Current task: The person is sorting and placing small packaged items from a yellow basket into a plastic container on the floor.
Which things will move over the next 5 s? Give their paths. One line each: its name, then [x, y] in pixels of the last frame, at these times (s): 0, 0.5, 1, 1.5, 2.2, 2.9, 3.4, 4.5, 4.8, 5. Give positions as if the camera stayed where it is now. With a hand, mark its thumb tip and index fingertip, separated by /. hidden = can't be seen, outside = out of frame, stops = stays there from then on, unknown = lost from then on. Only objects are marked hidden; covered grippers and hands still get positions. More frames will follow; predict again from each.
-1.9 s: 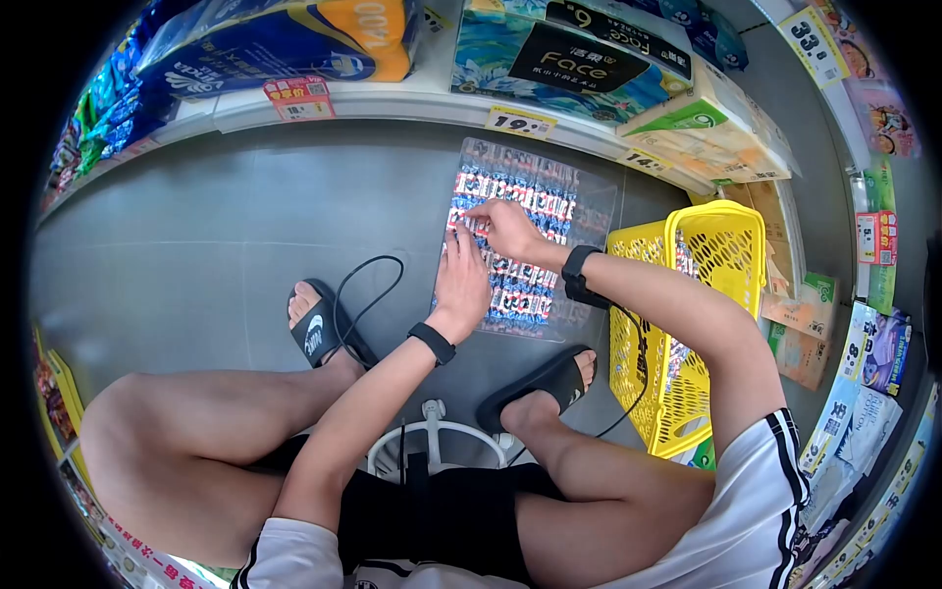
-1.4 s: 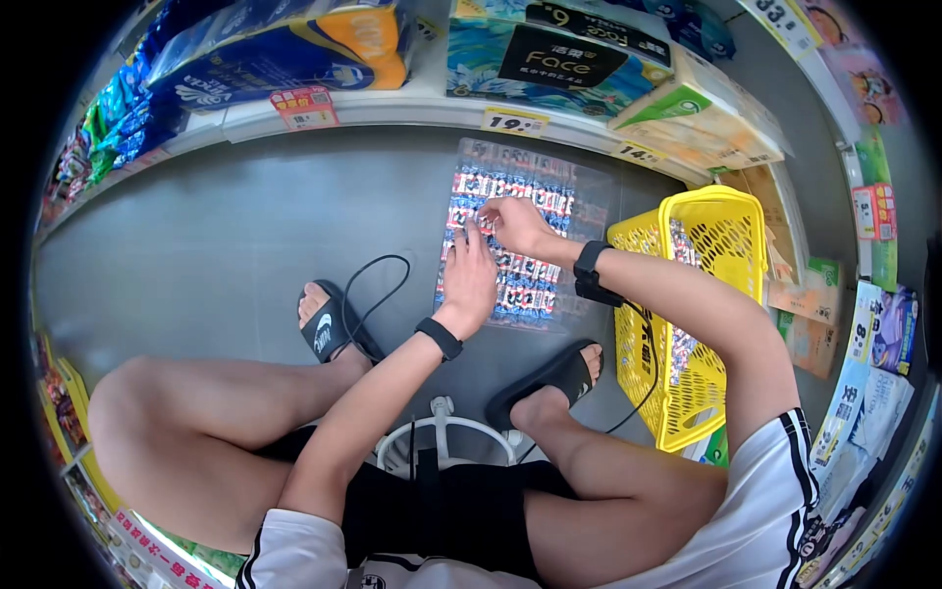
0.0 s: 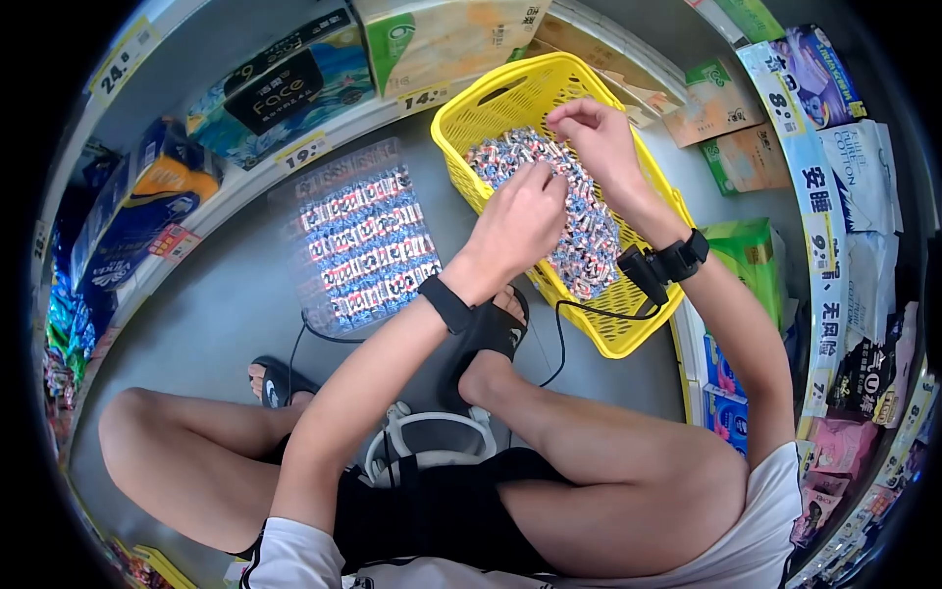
small blue-and-white wrapped candies: hidden hidden hidden hidden hidden hidden [557, 179] [356, 251] [349, 251] [341, 249]
left hand: [561, 198]/[558, 190] [529, 219]/[532, 205] [539, 216]/[535, 215] [552, 216]/[551, 212] [551, 201]/[546, 199] [551, 206]/[552, 195] [520, 178]/[523, 176] [353, 263]/[345, 256] [350, 258]/[343, 262] [347, 256]/[334, 256]
right hand: [556, 119]/[548, 119] [505, 133]/[500, 134] [571, 207]/[569, 195] [559, 217]/[562, 207] [537, 215]/[550, 215] [542, 208]/[548, 202] [533, 187]/[535, 174] [355, 243]/[358, 236] [349, 246]/[355, 231] [342, 244]/[345, 225]

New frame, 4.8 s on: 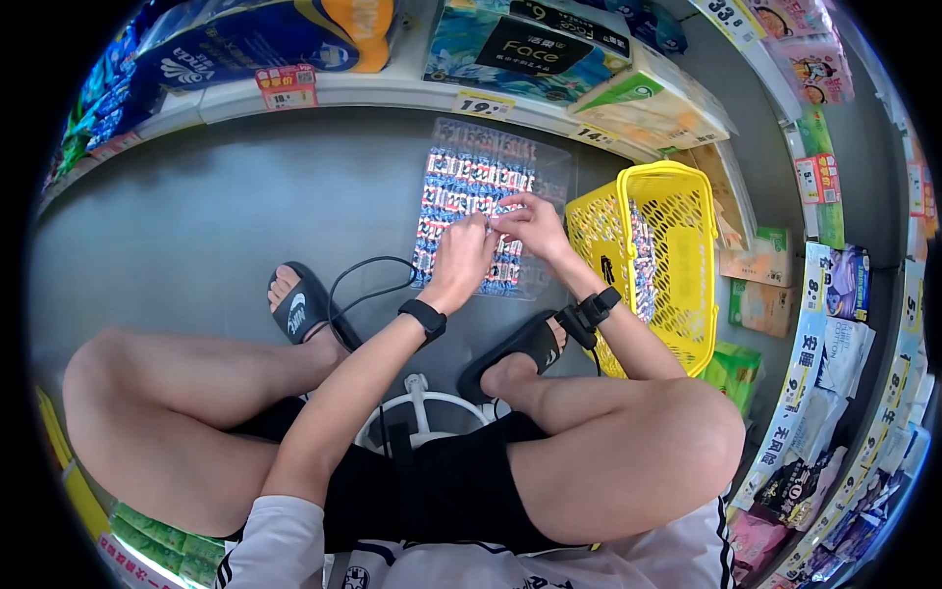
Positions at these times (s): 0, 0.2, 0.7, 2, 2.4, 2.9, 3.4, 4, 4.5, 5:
small blue-and-white wrapped candies: [490, 221] [477, 213] [447, 200] [445, 196] hidden hidden hidden hidden hidden hidden
left hand: [496, 230]/[483, 228] [487, 224]/[469, 216] [453, 247]/[441, 205] [451, 247]/[442, 201] [482, 251]/[487, 221] [597, 275]/[593, 267] [676, 286]/[669, 280] [652, 287]/[648, 284] [635, 286]/[631, 281] [638, 289]/[636, 286]
right hand: [493, 217]/[498, 206] [477, 208]/[485, 194] [450, 190]/[459, 179] [458, 198]/[449, 183] [492, 209]/[482, 199] [596, 234]/[590, 223] [672, 275]/[670, 267] [629, 294]/[634, 282] stops

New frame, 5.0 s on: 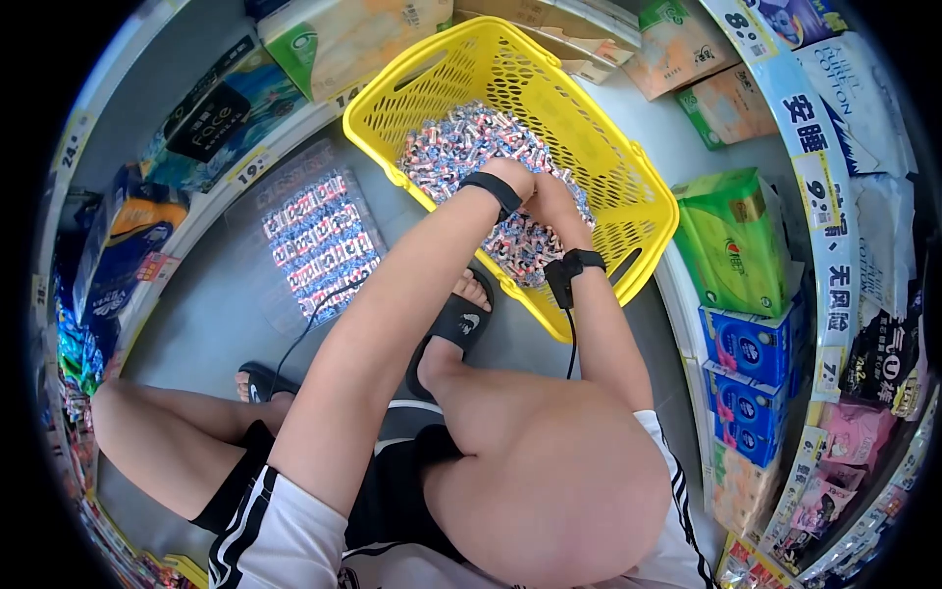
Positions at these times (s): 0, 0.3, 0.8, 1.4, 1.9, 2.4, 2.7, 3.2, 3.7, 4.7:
small blue-and-white wrapped candies: hidden hidden [464, 163] [292, 165] [264, 232] [290, 241] [289, 251] [288, 250] stops
left hand: [511, 193]/[514, 188] [505, 196]/[510, 190] [424, 181]/[434, 173] [281, 188]/[274, 171] [264, 244]/[255, 238] [299, 258]/[278, 239] [304, 267]/[284, 255] [314, 278]/[290, 253] stops
right hand: [520, 197]/[524, 189] [520, 188]/[520, 178] [452, 173]/[456, 154] [295, 172]/[287, 154] [267, 228]/[265, 211] [289, 233]/[287, 223] [289, 239]/[287, 231] stops

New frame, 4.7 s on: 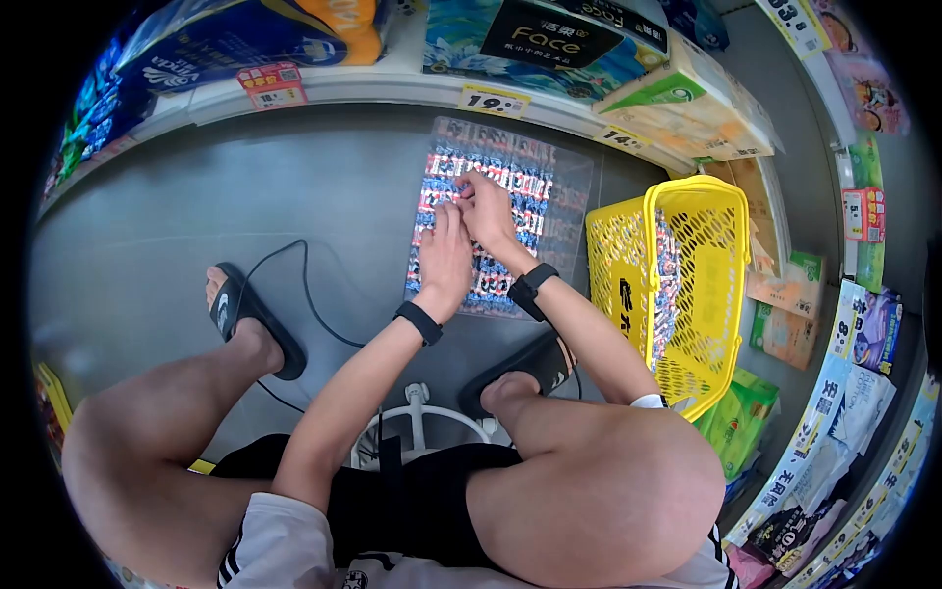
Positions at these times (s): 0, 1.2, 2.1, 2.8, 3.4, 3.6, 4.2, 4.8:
left hand: [458, 252]/[452, 207] [503, 283]/[501, 275] [686, 326]/[686, 322] [653, 287]/[652, 281] [654, 289]/[651, 279] [653, 287]/[649, 280] [655, 285]/[652, 281] [680, 293]/[680, 288]
right hand: [465, 198]/[461, 182] [527, 257]/[522, 241] [696, 323]/[699, 313] [645, 304]/[650, 292] [633, 289]/[637, 287] [632, 291]/[637, 290] [640, 294]/[640, 296] [679, 295]/[673, 291]

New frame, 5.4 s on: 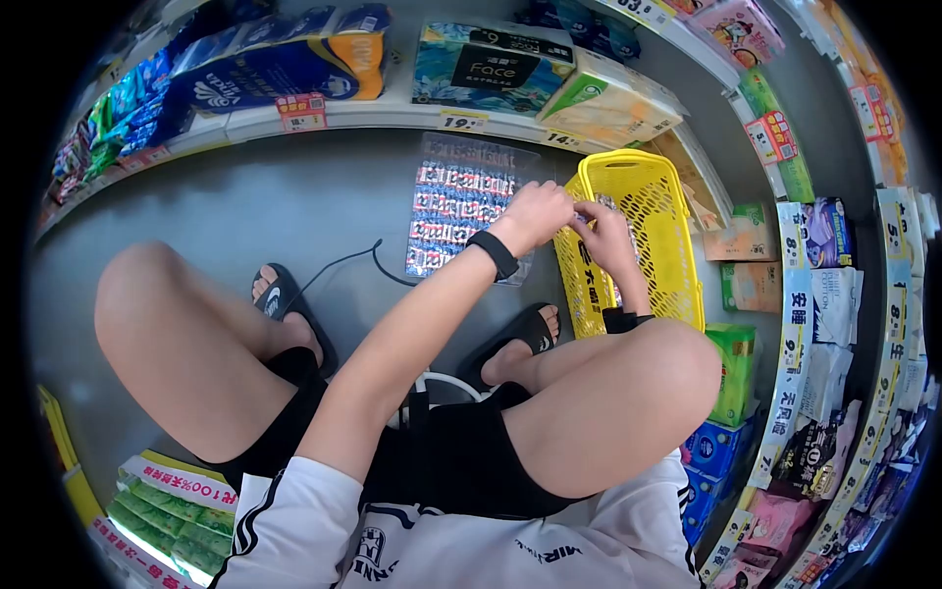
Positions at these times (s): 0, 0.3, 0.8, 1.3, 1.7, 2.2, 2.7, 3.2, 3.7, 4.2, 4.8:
small blue-and-white wrapped candies: [575, 215] [524, 220] [485, 201] [453, 201] [447, 202] [446, 200] hidden hidden hidden hidden hidden
left hand: [552, 215]/[555, 209] [498, 220]/[505, 212] [464, 214]/[468, 207] [455, 215]/[444, 205] [447, 239]/[441, 205] [448, 238]/[443, 206] [450, 250]/[441, 217] [472, 250]/[464, 219] [518, 242]/[515, 217] [603, 207]/[599, 205] [624, 259]/[617, 257]
right hand: [569, 218]/[573, 207] [522, 224]/[524, 213] [485, 200]/[486, 194] [453, 193]/[452, 190] [451, 193]/[452, 187] [447, 193]/[450, 180] [466, 212]/[460, 186] [499, 223]/[491, 196] [539, 213]/[534, 199] [612, 203]/[610, 193] [615, 266]/[618, 257]

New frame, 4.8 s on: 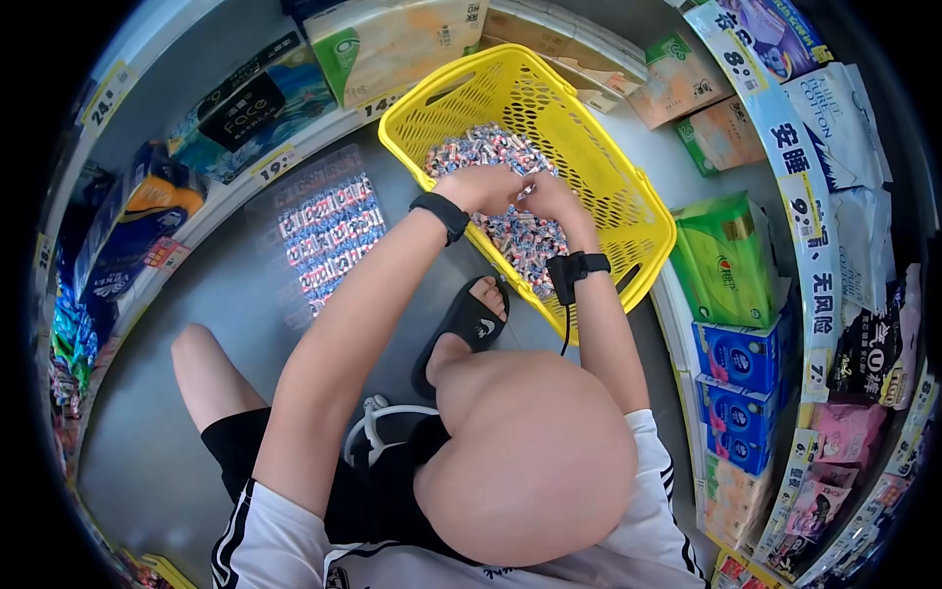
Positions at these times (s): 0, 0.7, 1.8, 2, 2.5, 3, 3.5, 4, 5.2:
small blue-and-white wrapped candies: hidden hidden [509, 183] [499, 180] [447, 171] [332, 221] [301, 230] [315, 228] [321, 248]
left hand: [507, 195]/[499, 198] [476, 208]/[486, 203] [503, 195]/[497, 181] [486, 186]/[488, 176] [436, 183]/[436, 165] [326, 236]/[323, 215] [296, 241]/[293, 224] [306, 238]/[306, 220] [311, 277]/[316, 243]
right hand: [515, 203]/[518, 189] [485, 213]/[495, 205] [499, 195]/[509, 187] [498, 192]/[506, 183] [453, 181]/[463, 166] [343, 228]/[348, 212] [307, 238]/[310, 224] [324, 234]/[323, 221] [323, 240]/[319, 234]

